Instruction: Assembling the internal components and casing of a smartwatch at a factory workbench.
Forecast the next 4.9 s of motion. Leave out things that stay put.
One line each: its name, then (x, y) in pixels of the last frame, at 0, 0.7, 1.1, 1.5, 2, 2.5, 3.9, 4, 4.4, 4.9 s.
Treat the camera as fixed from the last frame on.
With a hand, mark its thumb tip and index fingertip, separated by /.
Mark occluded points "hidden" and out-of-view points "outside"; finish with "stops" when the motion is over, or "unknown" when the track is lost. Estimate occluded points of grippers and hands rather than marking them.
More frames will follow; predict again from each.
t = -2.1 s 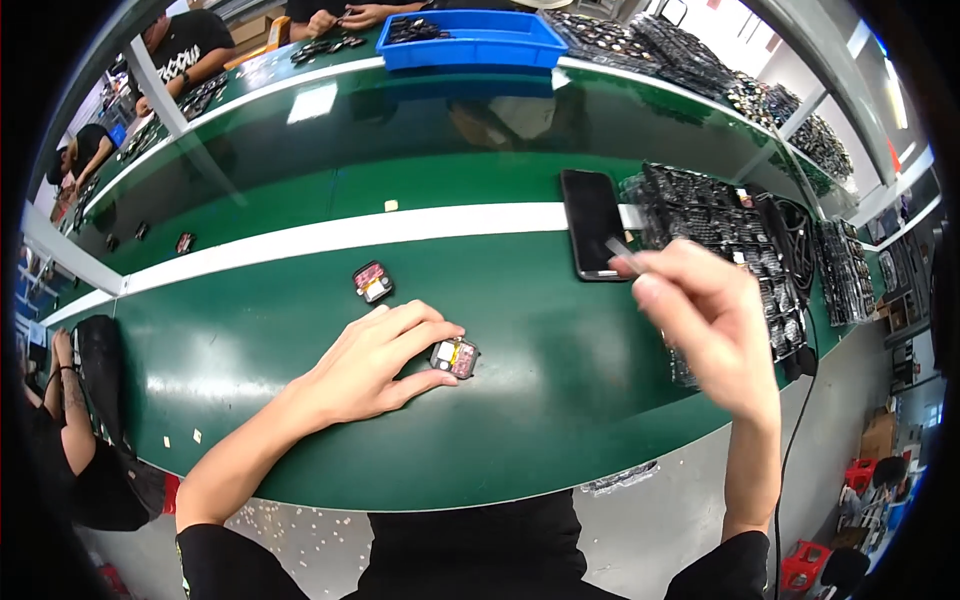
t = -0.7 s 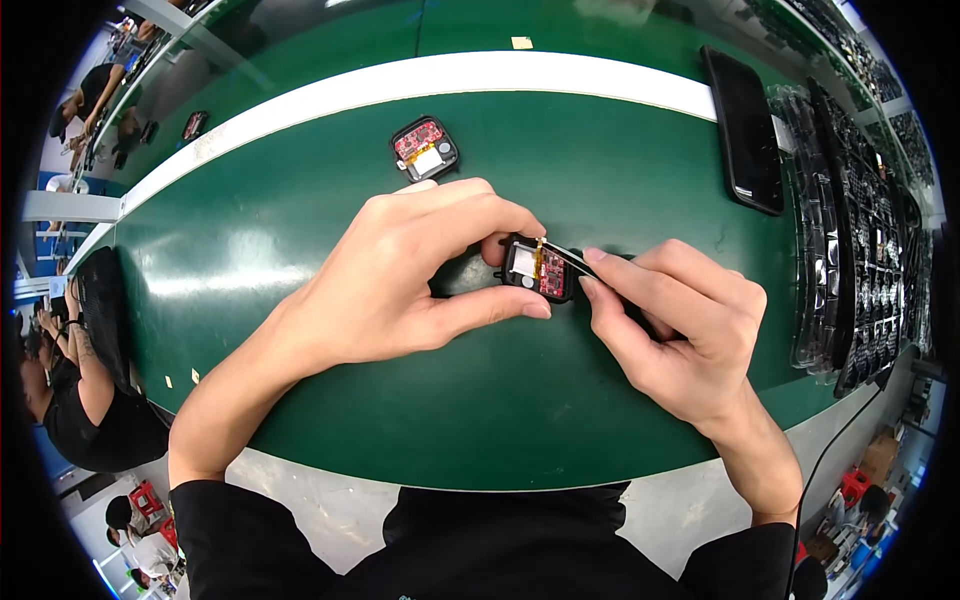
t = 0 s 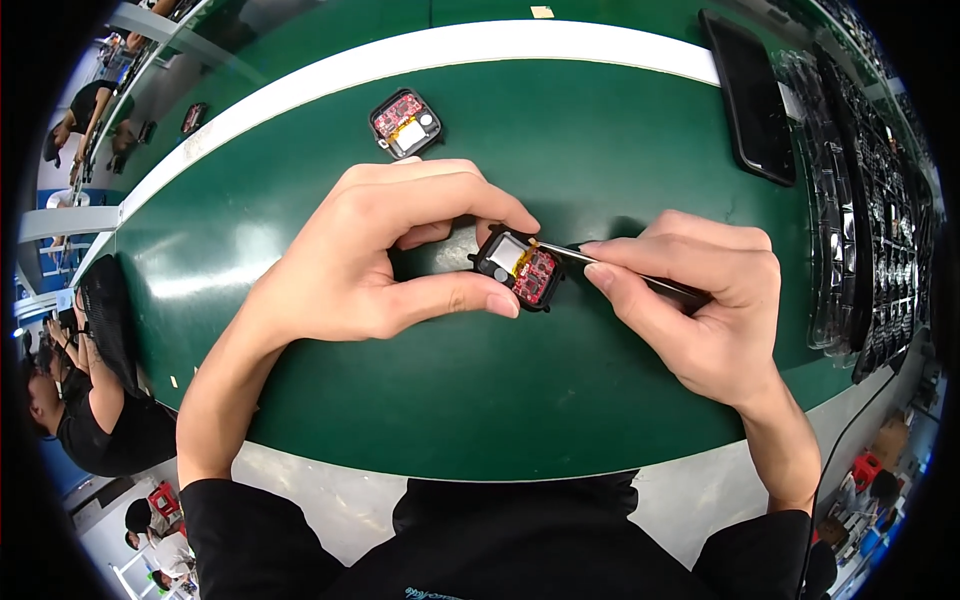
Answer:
metal tweezers: (615, 270) (612, 278) (610, 286) (586, 244) (676, 281) (900, 171) (582, 213) (587, 220) (580, 214) (571, 219)
open smartwatch case with red circuit board: (521, 267) (520, 270) (519, 272) (528, 264) (634, 263) (889, 157) hidden hidden hidden hidden
open smartwatch case with red circuit board: (405, 123) (405, 123) (405, 123) (405, 123) (405, 123) (431, 159) (494, 212) (492, 214) (494, 207) (490, 219)
left hand: (501, 308)/(519, 227) (499, 316)/(519, 239) (500, 320)/(526, 233) (506, 308)/(543, 217) (465, 249)/(486, 184) (448, 178)/(465, 117) (481, 269)/(510, 177) (483, 271)/(510, 176) (491, 269)/(495, 180) (479, 275)/(498, 186)
right hand: (609, 268)/(595, 252) (600, 273)/(589, 258) (607, 279)/(600, 262) (566, 300)/(578, 228) (630, 312)/(681, 230) (886, 167)/(894, 177) (579, 221)/(567, 198) (579, 222)/(566, 202) (586, 228)/(572, 198) (579, 227)/(559, 196)

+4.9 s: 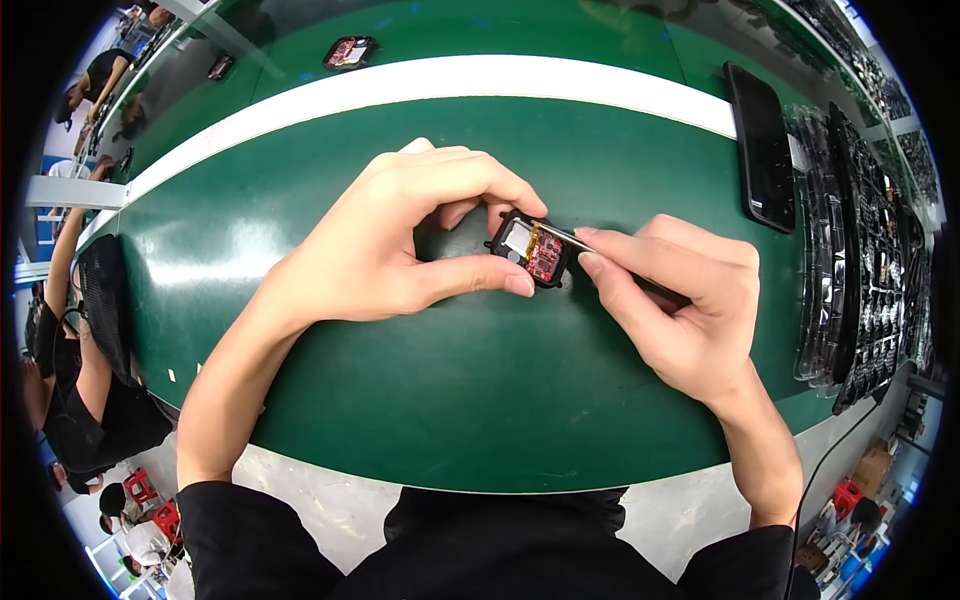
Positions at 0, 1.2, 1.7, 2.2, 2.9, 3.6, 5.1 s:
metal tweezers: (597, 253) (612, 259) (620, 256) (589, 252) (610, 265) (606, 273) (563, 251)
left hand: (505, 298)/(533, 216) (504, 294)/(530, 214) (507, 292)/(532, 207) (506, 291)/(531, 211) (492, 307)/(525, 219) (497, 306)/(525, 237) (488, 294)/(554, 206)
right hand: (602, 261)/(590, 232) (608, 266)/(602, 237) (605, 257)/(598, 231) (600, 267)/(594, 237) (600, 268)/(588, 242) (598, 272)/(589, 256) (539, 300)/(557, 234)

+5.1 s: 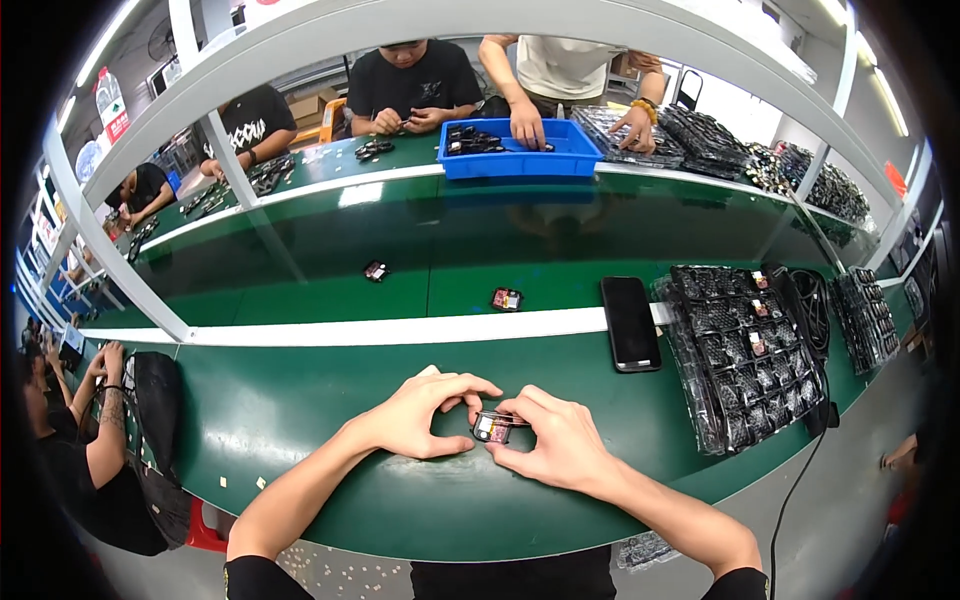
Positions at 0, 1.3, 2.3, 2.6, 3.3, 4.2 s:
metal tweezers: (507, 420) (780, 283) (545, 429) stops
open smartwatch case with red circuit board: (492, 427) (769, 301) hidden hidden hidden hidden
open smartwatch case with red circuit board: (507, 300) (496, 432) stops
left hand: (468, 449)/(499, 397) (484, 459)/(503, 404) (488, 462)/(498, 418) stops
right hand: (496, 448)/(503, 412) (771, 289)/(775, 286) (539, 428)/(536, 419) stops

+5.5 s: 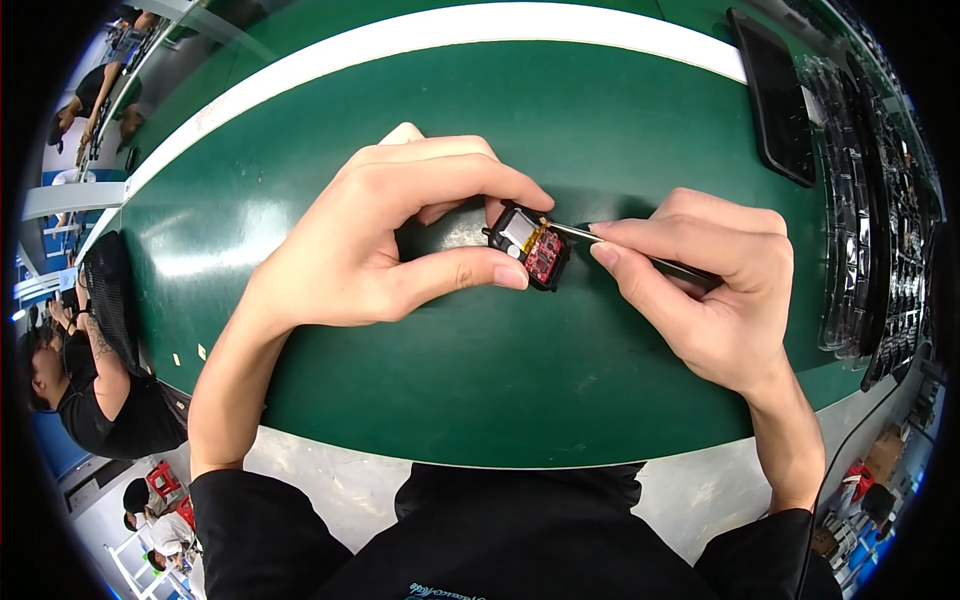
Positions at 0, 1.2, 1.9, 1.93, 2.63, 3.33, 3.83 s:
metal tweezers: (627, 252) (620, 255) (560, 230) (559, 228) hidden (914, 224) (628, 161)
open smartwatch case with red circuit board: (530, 246) (529, 243) (533, 243) (531, 246) (927, 255) stops
open smartwatch case with red circuit board: outside outside outside outside outside (580, 183) (519, 178)
left hand: (505, 299)/(532, 207) (508, 291)/(535, 215) (489, 296)/(537, 185) (485, 293)/(536, 186) outside (527, 196)/(584, 141) (521, 224)/(533, 131)
right hand: (612, 253)/(601, 228) (614, 252)/(606, 232) (538, 285)/(546, 210) (537, 284)/(550, 214) (922, 236)/(931, 248) (909, 224)/(904, 203) (609, 174)/(596, 149)

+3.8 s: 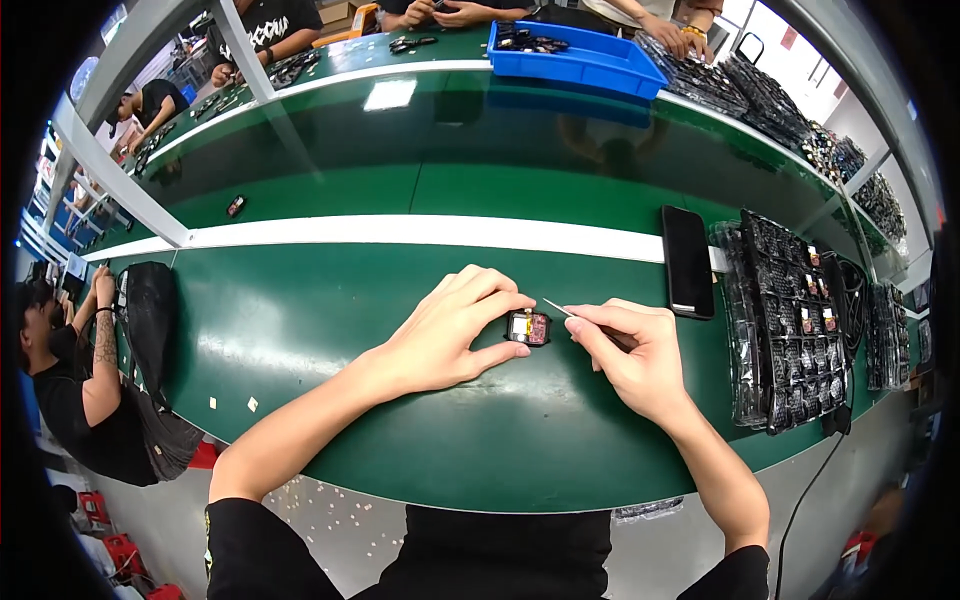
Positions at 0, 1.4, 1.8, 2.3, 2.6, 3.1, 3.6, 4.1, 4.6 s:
metal tweezers: (582, 319) (569, 345) (562, 347) (568, 353) (570, 355) (569, 358) (572, 338) (559, 348) (772, 287)
open smartwatch case with red circuit board: (528, 327) (533, 328) (526, 333) (521, 341) (522, 342) (523, 343) (521, 344) (530, 364) (795, 308)
left hand: (518, 357)/(531, 301) (509, 371)/(526, 320) (504, 373)/(522, 322) (497, 380)/(520, 330) (500, 372)/(522, 335) (499, 371)/(519, 337) (518, 371)/(532, 331) (507, 372)/(543, 313) (374, 215)/(370, 184)
right hand: (571, 327)/(565, 313) (569, 352)/(566, 332) (567, 354)/(561, 334) (565, 357)/(558, 342) (562, 357)/(557, 343) (565, 358)/(560, 349) (563, 339)/(561, 326) (535, 380)/(549, 340) (745, 322)/(774, 288)

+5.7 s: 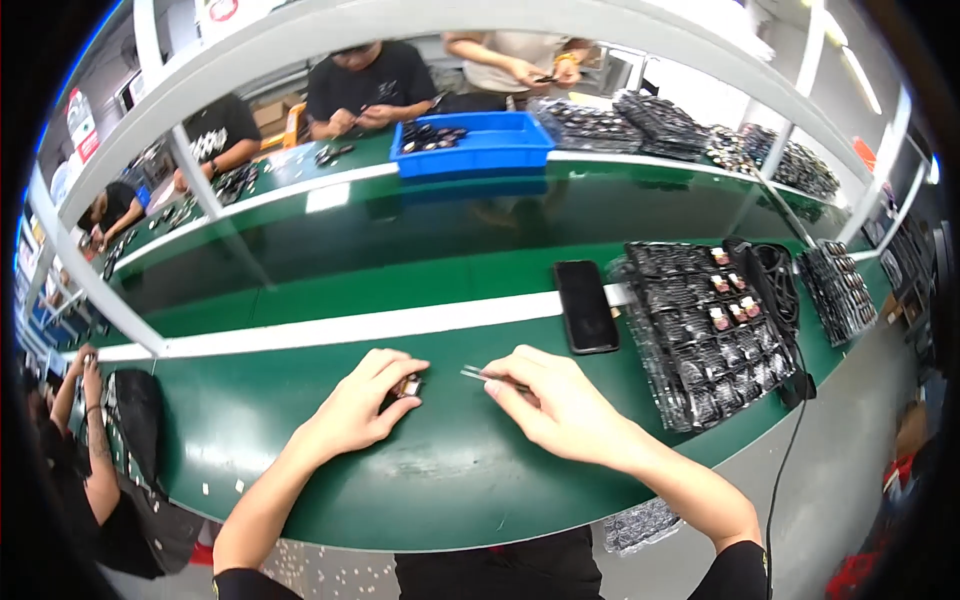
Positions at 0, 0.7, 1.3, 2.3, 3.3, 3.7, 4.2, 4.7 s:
metal tweezers: (495, 379) (485, 388) (477, 412) (463, 408) (473, 414) (475, 417) (477, 400) (463, 414)
open smartwatch case with red circuit board: (406, 387) (412, 390) (436, 419) (435, 414) (432, 422) (432, 424) (434, 421) (440, 419)
left hand: (414, 407)/(425, 368) (412, 416)/(398, 365) (426, 442)/(431, 400) (427, 440)/(428, 397) (420, 447)/(430, 407) (424, 445)/(431, 413) (433, 445)/(436, 405) (432, 441)/(440, 393)
right hand: (493, 392)/(491, 377) (477, 393)/(472, 377) (477, 413)/(471, 407) (473, 413)/(463, 399) (472, 415)/(465, 408) (474, 417)/(466, 411) (475, 404)/(469, 394) (450, 443)/(448, 401)

